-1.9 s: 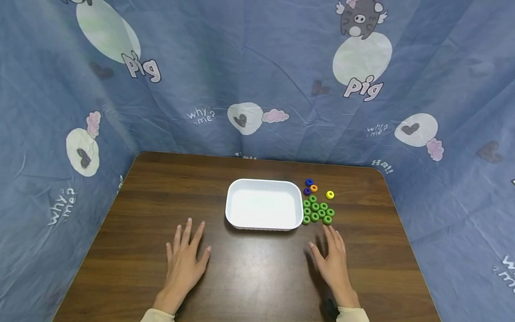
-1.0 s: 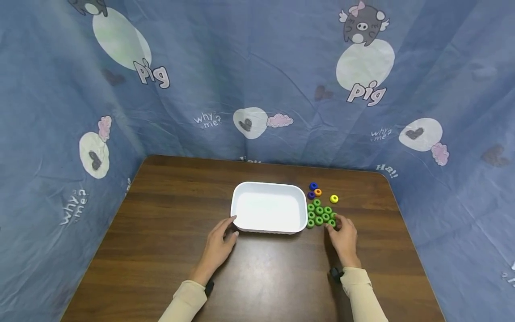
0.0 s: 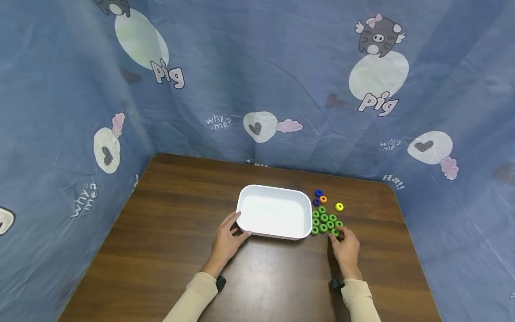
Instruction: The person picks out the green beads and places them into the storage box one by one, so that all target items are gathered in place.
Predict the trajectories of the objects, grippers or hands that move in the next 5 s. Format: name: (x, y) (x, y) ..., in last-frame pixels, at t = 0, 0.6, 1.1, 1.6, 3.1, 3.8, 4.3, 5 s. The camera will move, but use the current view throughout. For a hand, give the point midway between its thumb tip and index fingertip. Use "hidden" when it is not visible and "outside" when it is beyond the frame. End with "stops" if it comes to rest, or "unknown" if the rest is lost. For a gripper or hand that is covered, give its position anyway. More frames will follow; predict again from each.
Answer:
green bead: (335, 233) (334, 232) (335, 231) (335, 220) (281, 216) stops
right hand: (324, 229) (325, 230) (326, 229) (325, 218) (271, 215) (271, 219) (280, 201) (311, 221)

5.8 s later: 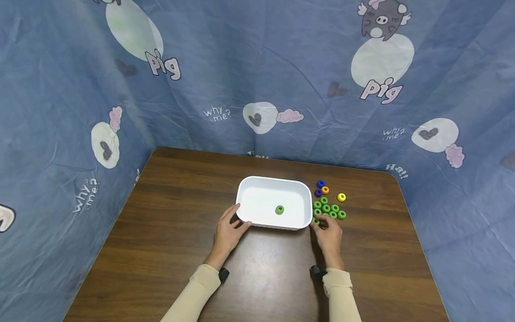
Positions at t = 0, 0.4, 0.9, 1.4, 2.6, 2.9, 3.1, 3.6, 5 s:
green bead: (316, 222) (316, 222) (315, 222) (315, 223) (321, 218) (323, 208) (322, 200) (302, 197) (283, 209)
right hand: (306, 219) (305, 220) (304, 221) (305, 222) (314, 216) (315, 207) (313, 200) (293, 198) (275, 212)

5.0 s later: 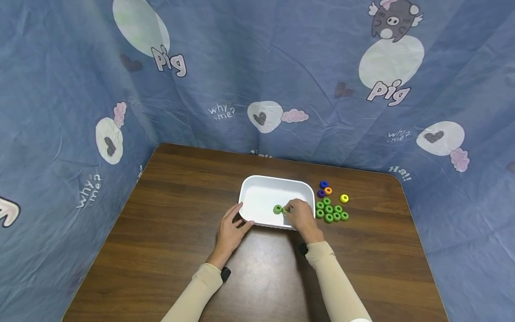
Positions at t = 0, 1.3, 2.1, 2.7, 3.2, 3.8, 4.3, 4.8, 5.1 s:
green bead: (328, 217) (328, 217) (327, 218) (327, 217) (327, 218) (326, 217) (326, 219) (331, 210) (324, 201)
right hand: (278, 212) (319, 214) (318, 218) (318, 215) (318, 215) (317, 216) (317, 217) (321, 207) (314, 200)

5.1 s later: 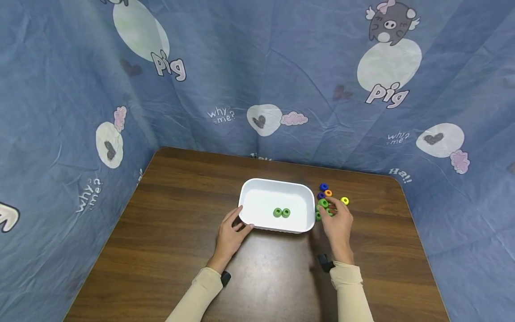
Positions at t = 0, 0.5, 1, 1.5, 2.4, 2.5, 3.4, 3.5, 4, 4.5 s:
green bead: (323, 204) (308, 205) (298, 209) (294, 212) (291, 213) stops
right hand: (314, 202) (299, 203) (288, 209) (286, 212) (283, 213) (283, 213) (292, 201) (299, 199) (323, 208) (328, 213)

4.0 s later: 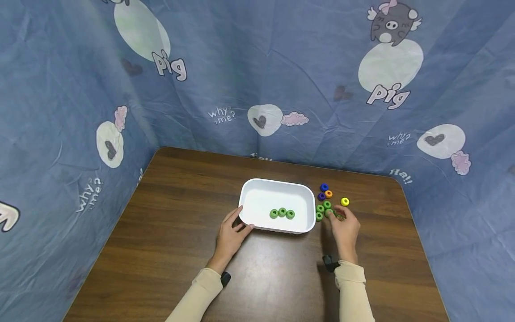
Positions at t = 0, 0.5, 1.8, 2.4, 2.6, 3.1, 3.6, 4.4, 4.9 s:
right hand: (323, 209) (329, 214) (332, 218) (336, 220) stops

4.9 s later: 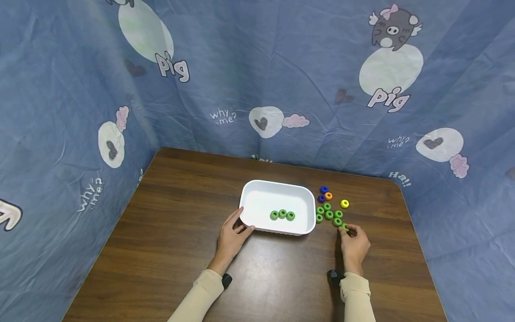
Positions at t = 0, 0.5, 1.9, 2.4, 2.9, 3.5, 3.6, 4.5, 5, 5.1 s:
green bead: (345, 228) (345, 221) (313, 209) (305, 211) (300, 213) (299, 216) (298, 216) (292, 215) stops
right hand: (336, 225) (337, 220) (303, 209) (294, 212) (290, 214) (288, 217) (288, 218) (283, 217) (283, 214) (283, 212)

